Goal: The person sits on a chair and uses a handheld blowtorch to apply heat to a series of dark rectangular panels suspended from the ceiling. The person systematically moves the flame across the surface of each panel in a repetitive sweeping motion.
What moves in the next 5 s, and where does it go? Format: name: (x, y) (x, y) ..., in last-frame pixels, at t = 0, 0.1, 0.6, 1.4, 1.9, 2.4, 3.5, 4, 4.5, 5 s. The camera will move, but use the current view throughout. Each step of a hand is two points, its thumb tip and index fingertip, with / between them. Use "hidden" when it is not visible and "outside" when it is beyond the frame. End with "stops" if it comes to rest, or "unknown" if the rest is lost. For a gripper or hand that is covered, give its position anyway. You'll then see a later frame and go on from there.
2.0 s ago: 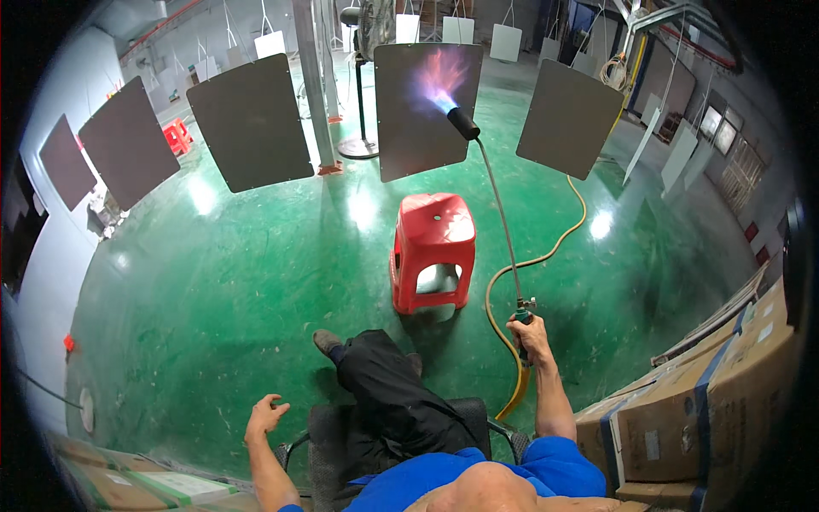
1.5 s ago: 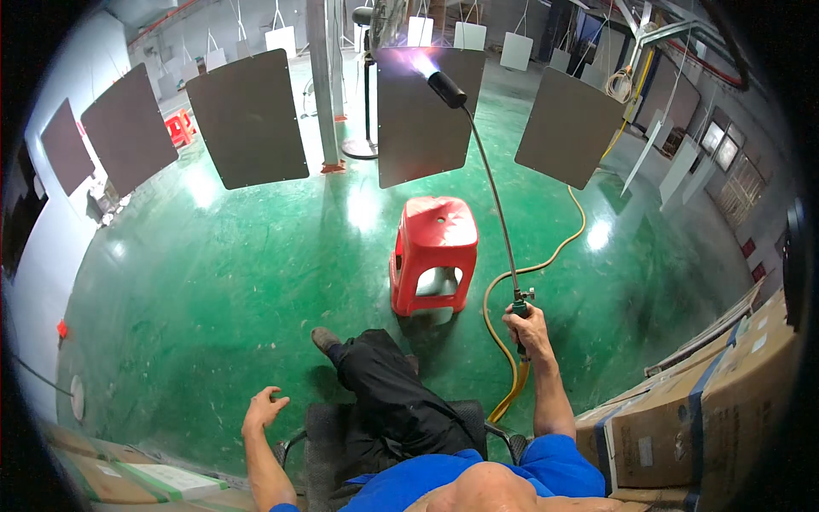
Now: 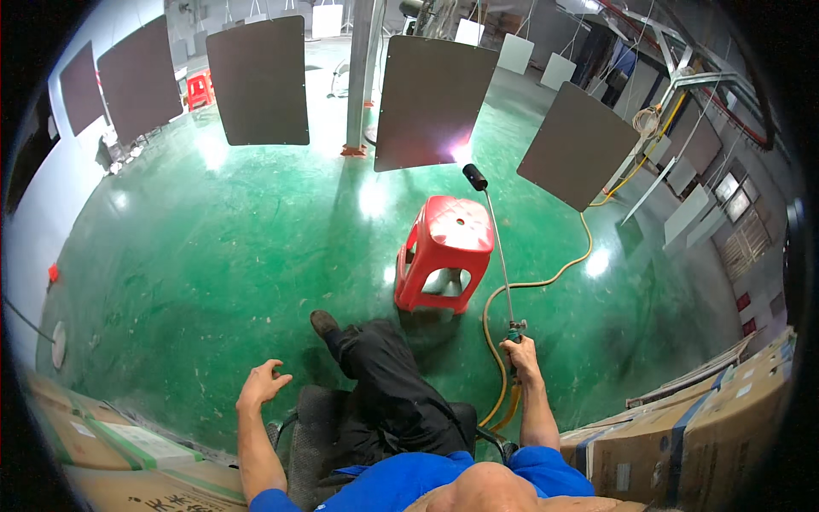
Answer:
long-necked gas blowtorch: (503, 265) (506, 258) (532, 224) (568, 228) (531, 259) (532, 285) (588, 237) (556, 224) (522, 261) (544, 262)
left hand: (289, 379)/(276, 364) (290, 379)/(277, 364) (295, 383)/(283, 368) (302, 388)/(293, 372) stops
right hand: (503, 342)/(508, 345) (506, 337)/(510, 339) (522, 316)/(526, 314) (545, 297)/(549, 302) (519, 329)/(524, 334) (516, 355)/(521, 361) (558, 316)/(561, 320) (537, 309)/(542, 311) (519, 347)/(525, 348) (530, 345)/(534, 348)

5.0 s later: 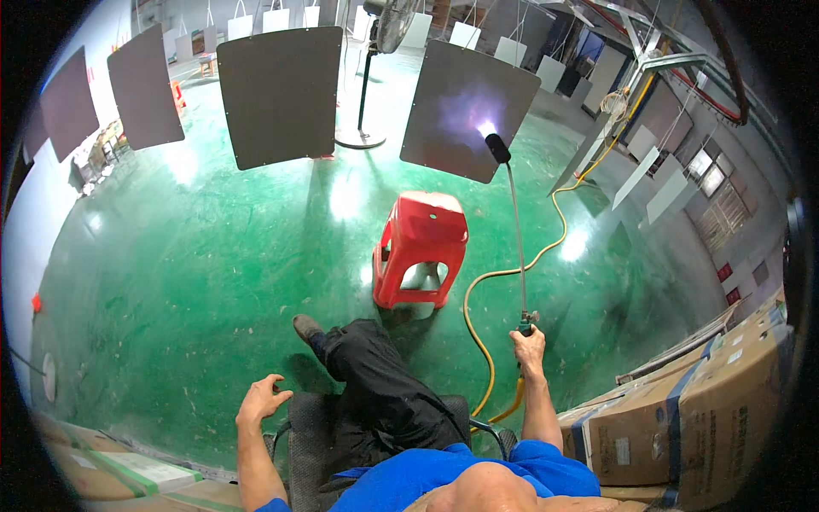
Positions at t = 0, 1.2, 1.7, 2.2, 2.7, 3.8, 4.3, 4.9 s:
long-necked gas blowtorch: (521, 248) (502, 245) (507, 197) (479, 231) (523, 258) (561, 234) (541, 257) (515, 286)
left hand: (290, 394)/(279, 378) (301, 391)/(289, 375) (309, 384)/(298, 368) (277, 386)/(266, 380) (256, 397)/(251, 396) stops
right hand: (514, 332)/(519, 333) (505, 337)/(510, 339) (503, 309)/(507, 310) (496, 329)/(499, 328) (510, 359)/(515, 360) (531, 320)/(536, 320) (517, 348)/(520, 348) (505, 367)/(508, 368)

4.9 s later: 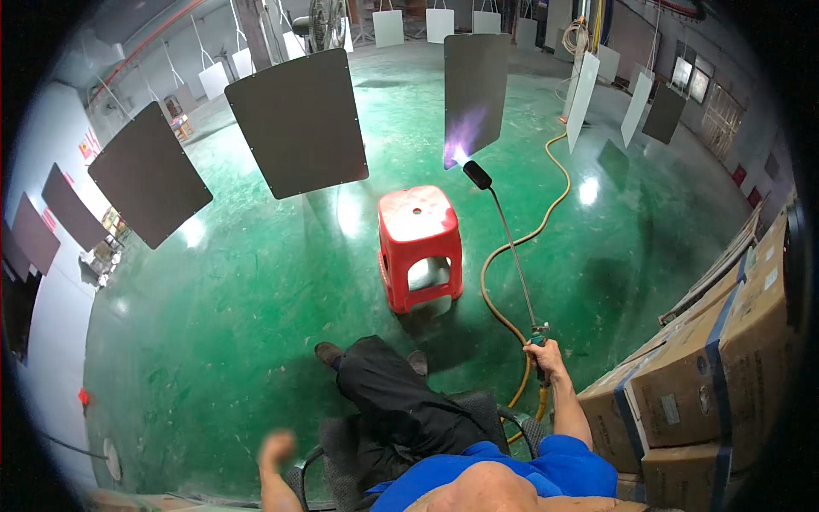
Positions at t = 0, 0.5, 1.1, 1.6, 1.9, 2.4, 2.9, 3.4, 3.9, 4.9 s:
long-necked gas blowtorch: (516, 260) (526, 242) (534, 196) (519, 218) (504, 241) (501, 230) (495, 193) (478, 211) (480, 265) (489, 178)
left hand: (291, 434)/(288, 434) (291, 434)/(287, 432) (290, 431)/(287, 430) (290, 433)/(287, 432) (288, 433)/(284, 432) (289, 425)/(277, 415) (296, 424)/(285, 416) (297, 424)/(286, 415) (297, 424)/(286, 416) (313, 422)/(300, 410)
right hand: (526, 347)/(529, 347) (525, 307)/(531, 311) (531, 269)/(534, 269) (531, 316)/(533, 314) (524, 332)/(527, 332) (512, 304)/(516, 305) (509, 287)/(512, 285) (507, 315)/(509, 311) (517, 345)/(519, 344) (507, 265)/(510, 265)

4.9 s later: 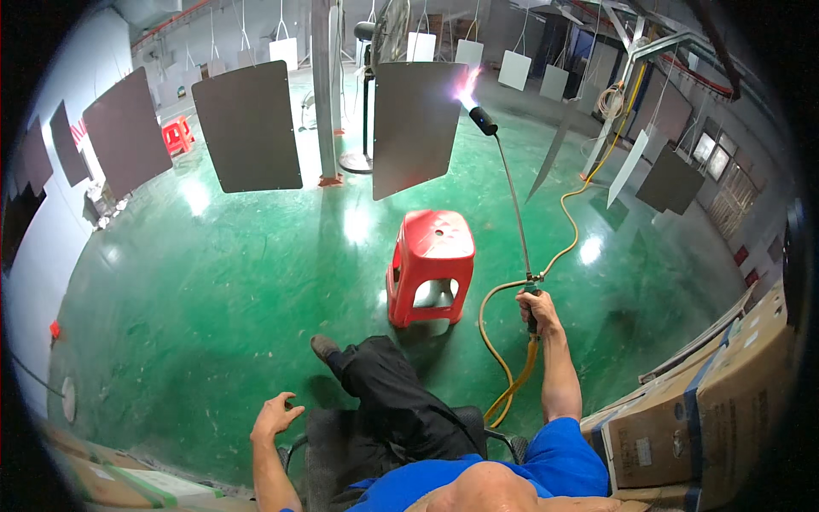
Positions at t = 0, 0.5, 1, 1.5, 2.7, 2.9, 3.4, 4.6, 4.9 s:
long-necked gas blowtorch: (518, 215) (505, 220) (528, 264) (577, 254) (537, 291) (531, 296) (531, 288) (553, 234) (547, 241)
left hand: (302, 410)/(289, 396) (300, 413)/(288, 399) (300, 412)/(289, 397) (375, 357)/(369, 341) (397, 363)/(375, 353) stops
right hand: (519, 296)/(521, 296) (514, 320)/(516, 317) (527, 368)/(531, 365) (552, 346)/(555, 346) (529, 374)/(531, 373) (524, 376)/(527, 375) (524, 352)/(526, 353) (543, 308)/(545, 308) (539, 323)/(539, 321)

